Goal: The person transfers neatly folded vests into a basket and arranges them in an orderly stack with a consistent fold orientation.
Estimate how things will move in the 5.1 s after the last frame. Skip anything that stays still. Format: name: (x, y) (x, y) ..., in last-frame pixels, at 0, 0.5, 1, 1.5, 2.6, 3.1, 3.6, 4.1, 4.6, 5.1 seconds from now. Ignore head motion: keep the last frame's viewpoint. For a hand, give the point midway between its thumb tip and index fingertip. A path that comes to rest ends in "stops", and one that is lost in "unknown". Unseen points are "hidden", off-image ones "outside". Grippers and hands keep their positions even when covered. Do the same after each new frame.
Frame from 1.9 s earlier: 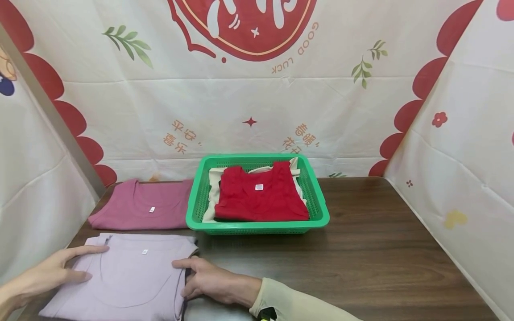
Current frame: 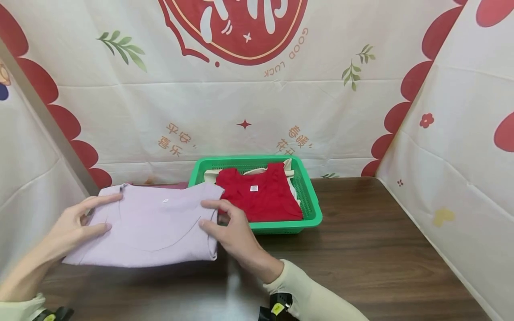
folded lavender vest: (151, 226) (187, 209) (216, 195) (232, 191) (249, 187) (247, 189) stops
left hand: (125, 210) (158, 194) (186, 183) (201, 177) (220, 174) (220, 175) (221, 176) stops
right hand: (209, 212) (239, 188) (269, 173) (280, 172) (296, 170) (291, 172) stops

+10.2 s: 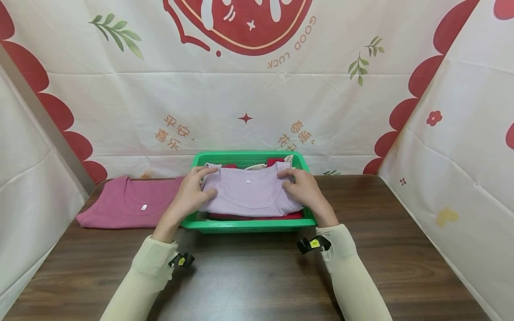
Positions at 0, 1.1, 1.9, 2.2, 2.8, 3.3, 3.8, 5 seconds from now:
left hand: (224, 179) (225, 184) (226, 186) (227, 187) (229, 189) (229, 189) (230, 187) (210, 174)
right hand: (289, 179) (290, 183) (294, 187) (293, 188) (295, 191) (295, 187) (286, 186) (279, 174)

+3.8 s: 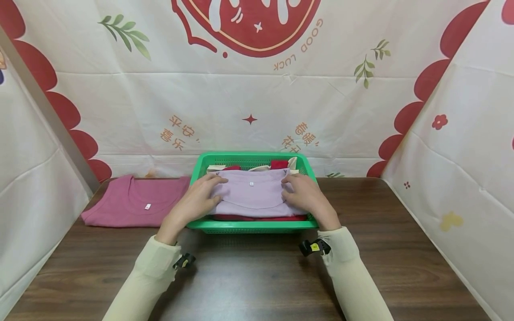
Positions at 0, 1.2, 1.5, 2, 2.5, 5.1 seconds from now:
folded dark pink vest: (140, 203) (140, 203) (140, 203) (140, 203) (140, 203) (130, 225)
left hand: (234, 188) (215, 174) (188, 179) (149, 181) (121, 191) unknown
right hand: (290, 188) (283, 176) (264, 185) (204, 208) (157, 225) (180, 222)

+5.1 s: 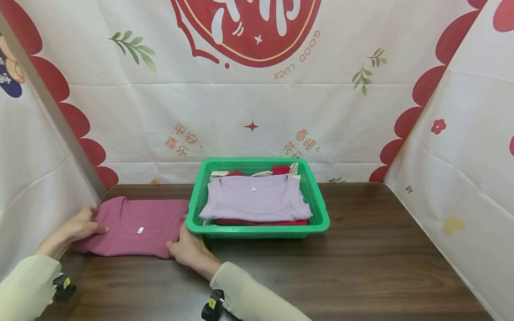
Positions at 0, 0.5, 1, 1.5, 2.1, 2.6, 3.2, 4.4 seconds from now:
folded dark pink vest: (137, 228) (133, 231) (130, 234) (122, 237) (135, 220) (172, 211) (211, 202) (254, 193)
right hand: (184, 226) (176, 227) (178, 226) (161, 224) (177, 202) (220, 192) (262, 186) (300, 177)

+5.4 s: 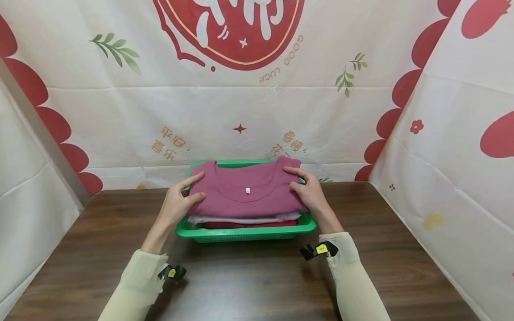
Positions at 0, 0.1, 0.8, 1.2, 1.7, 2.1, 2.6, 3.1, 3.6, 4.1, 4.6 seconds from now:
left hand: (213, 183) (213, 183) (213, 183) (214, 185) (215, 188) (215, 189) (215, 189) (217, 189) (214, 185) (216, 186) (220, 194)
right hand: (295, 177) (295, 177) (294, 177) (293, 178) (291, 179) (289, 183) (289, 184) (289, 184) (288, 184) (293, 182) (286, 187)

